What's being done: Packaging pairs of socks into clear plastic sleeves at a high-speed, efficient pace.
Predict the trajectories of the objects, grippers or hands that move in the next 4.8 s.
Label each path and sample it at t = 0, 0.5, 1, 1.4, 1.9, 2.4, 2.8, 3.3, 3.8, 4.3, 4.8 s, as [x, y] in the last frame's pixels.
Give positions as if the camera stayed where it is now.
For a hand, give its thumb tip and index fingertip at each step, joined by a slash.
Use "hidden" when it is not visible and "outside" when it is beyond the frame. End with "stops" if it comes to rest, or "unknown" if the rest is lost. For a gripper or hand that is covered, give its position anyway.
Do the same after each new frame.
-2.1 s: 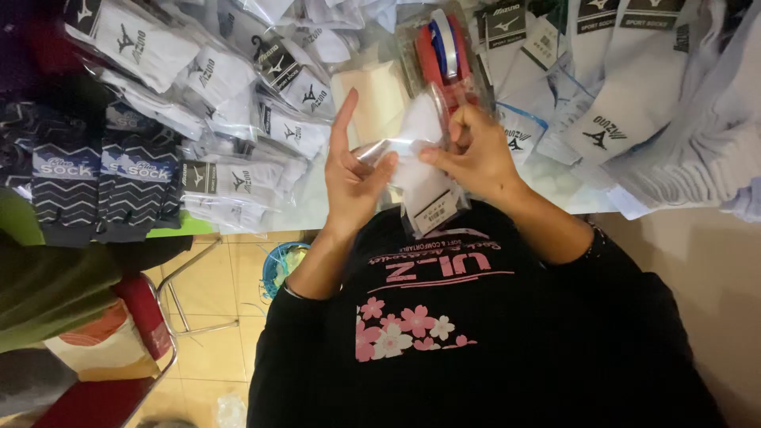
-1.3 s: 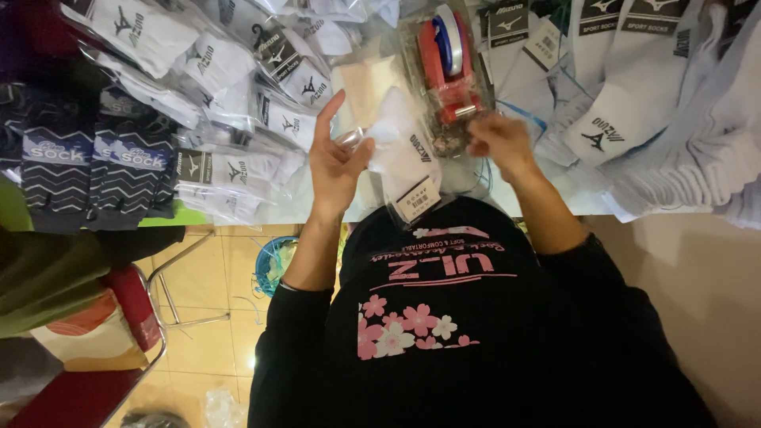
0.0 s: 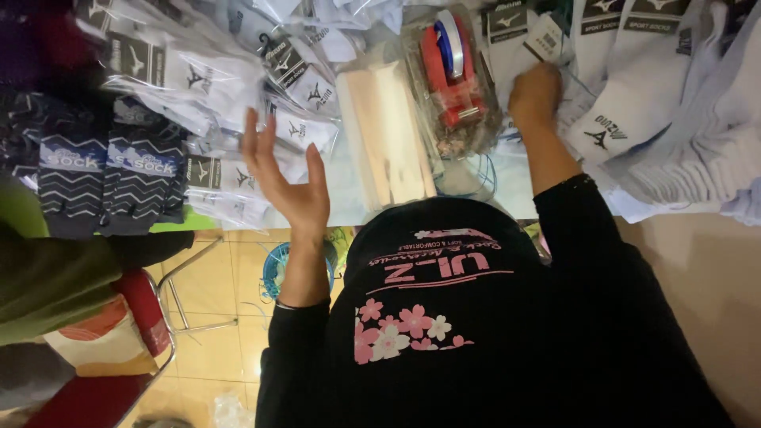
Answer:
white socks in clear sleeve: [181, 74] [192, 86] stops
pair of white socks with black label: hidden hidden hidden hidden outside [720, 130] [620, 145] [572, 170] [547, 194] [510, 187] [504, 179]
clear plastic sleeve: hidden hidden hidden hidden hidden hidden hidden [387, 158] [399, 137] [402, 139] [393, 136]
bundle of white socks with blue tie: [535, 71] [523, 76] [705, 125] outside outside outside [661, 74] [565, 101] [527, 79] stops
left hand: [306, 142]/[270, 118] [333, 156]/[331, 143] [351, 162]/[344, 163] [365, 165]/[355, 165] [371, 168]/[355, 162] [348, 159]/[351, 167] [360, 148]/[351, 161] [383, 160]/[381, 160] [389, 146]/[395, 141] [392, 144]/[395, 137] [367, 117]/[371, 130]
right hand: [520, 83]/[526, 88] [491, 85]/[529, 55] [588, 46]/outside outside [694, 195]/[727, 165] [682, 171]/[693, 157] [629, 157]/[650, 142] [573, 181]/[572, 160] [547, 198]/[557, 188] [519, 193]/[531, 185] [520, 202]/[534, 177]

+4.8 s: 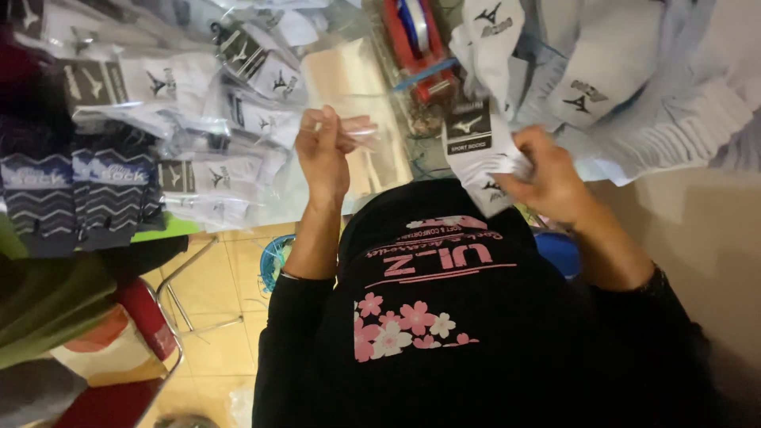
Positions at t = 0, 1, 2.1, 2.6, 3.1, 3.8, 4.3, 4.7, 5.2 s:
pair of white socks with black label: [480, 155] [384, 143] [405, 108] [394, 185] [406, 182] [412, 179] [397, 153] stops
clear plastic sleeve: [357, 121] [361, 75] [404, 106] [395, 190] [405, 186] [411, 170] [397, 151] stops
left hand: [326, 103]/[334, 117] [331, 108]/[386, 76] [330, 106]/[368, 118] [389, 136]/[381, 116] [413, 163]/[396, 120] [368, 161]/[363, 120] [336, 139]/[358, 136] [330, 152]/[353, 132] [367, 148]/[369, 141]
right hand: [499, 178]/[510, 151] [391, 161]/[399, 116] [392, 166]/[400, 171] [396, 121]/[397, 116] [414, 117]/[419, 114] [433, 137]/[425, 128] [435, 77]/[439, 69] [445, 101]/[444, 105] [420, 119]/[419, 129]

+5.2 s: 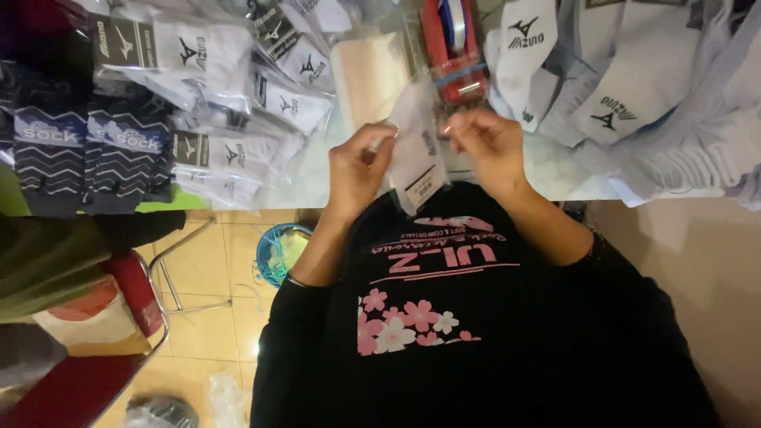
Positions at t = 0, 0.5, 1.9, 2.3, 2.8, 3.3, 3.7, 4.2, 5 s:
pair of white socks with black label: [416, 149] [266, 105] [217, 76] stops
clear plastic sleeve: [416, 146] [268, 105] [217, 76] stops
clear plastic sleeve: hidden hidden hidden hidden hidden hidden [362, 146] [365, 130] [392, 114]
left hand: [392, 141]/[397, 134] [273, 126]/[193, 128] [340, 141]/[344, 156] [356, 142]/[355, 156] [360, 146]/[363, 164] [344, 145]/[341, 158] [342, 148]/[334, 157] [334, 126]/[340, 137] [391, 125]/[396, 122]
right hand: [448, 119]/[445, 129] [490, 54]/[541, 7] [734, 69]/[733, 68] [591, 154]/[625, 115] unknown

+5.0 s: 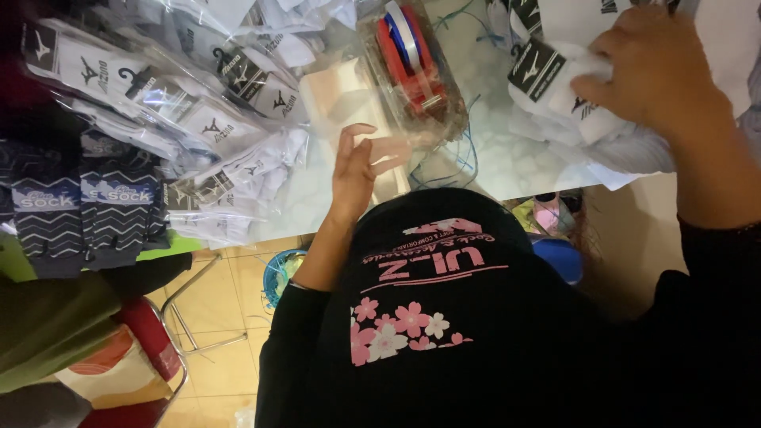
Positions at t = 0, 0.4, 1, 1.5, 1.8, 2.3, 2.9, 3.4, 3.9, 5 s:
pair of white socks with black label: [571, 90] [462, 131] [394, 126] [375, 97] [361, 96] [374, 83] [353, 167] [364, 172] [345, 120] [385, 173]
clear plastic sleeve: [366, 128] [339, 109] [368, 77] [369, 86] [361, 105] [375, 85] [356, 177] [365, 183] [355, 142] [385, 171]
left hand: [366, 140]/[371, 136] [300, 95]/[311, 103] [353, 114]/[392, 96] [379, 128]/[391, 126] [372, 119]/[377, 108] [293, 138]/[345, 118] [299, 170]/[272, 130] [323, 170]/[303, 136] [325, 169]/[334, 163] [312, 157]/[326, 163]
right hand: [579, 86]/[597, 47] [488, 149]/[472, 115] [406, 152]/[413, 129] [403, 151]/[377, 126] [398, 191]/[358, 156] [370, 198]/[375, 190] [299, 171]/[286, 136] [326, 149]/[321, 127] [334, 164]/[317, 145] [418, 81]/[424, 79]

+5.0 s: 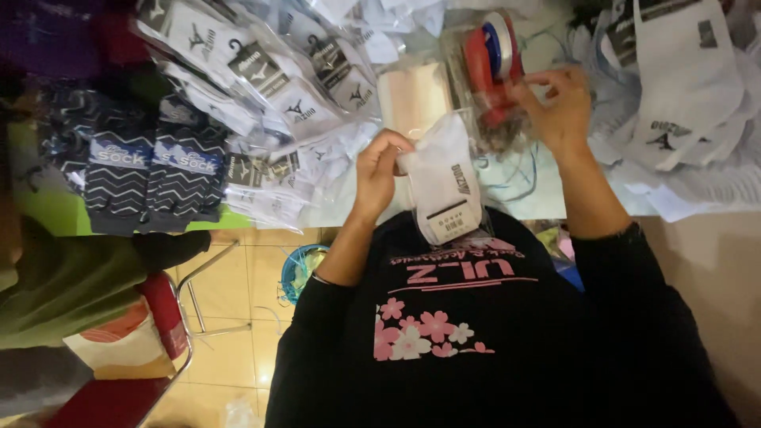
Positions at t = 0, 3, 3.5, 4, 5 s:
pair of white socks with black label: [442, 178] [351, 57] stops
clear plastic sleeve: [442, 176] [351, 57] stops
left hand: [396, 148]/[411, 155] [472, 177]/[471, 157] [396, 168]/[393, 168] [376, 158]/[374, 172] [427, 168]/[425, 167]

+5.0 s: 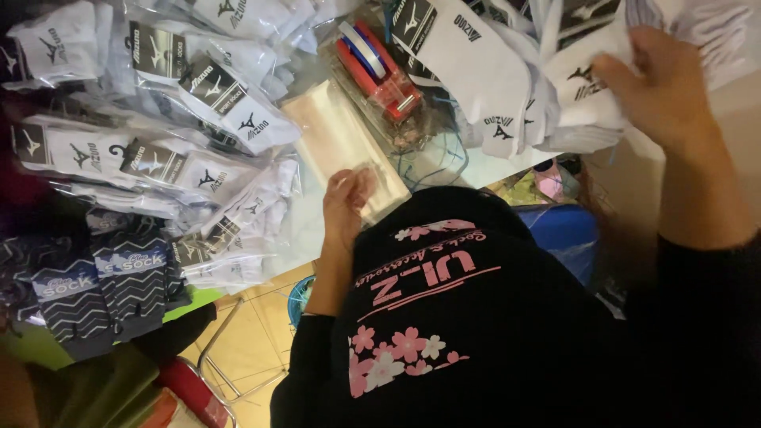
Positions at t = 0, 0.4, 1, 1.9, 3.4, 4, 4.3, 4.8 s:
pair of white socks with black label: [589, 69] [584, 70] [399, 180] [313, 162] [316, 170] [343, 219] [364, 224] [320, 165]
clear plastic sleeve: [357, 172] [352, 160] [284, 140] [282, 118] [315, 168] [346, 225] [365, 231] [339, 183]
left hand: [352, 176]/[350, 177] [333, 169]/[344, 171] [229, 142]/[248, 146] [274, 153]/[293, 117] [276, 180]/[314, 152] [308, 175]/[298, 162] [342, 189]/[319, 167] [339, 188]/[339, 183]
right hand: [598, 60]/[608, 56] [571, 59]/[627, 40] [415, 184]/[399, 138] [338, 165]/[348, 152] [352, 234]/[343, 240] [336, 192]/[313, 160] [347, 170]/[344, 158] [370, 166]/[354, 167]

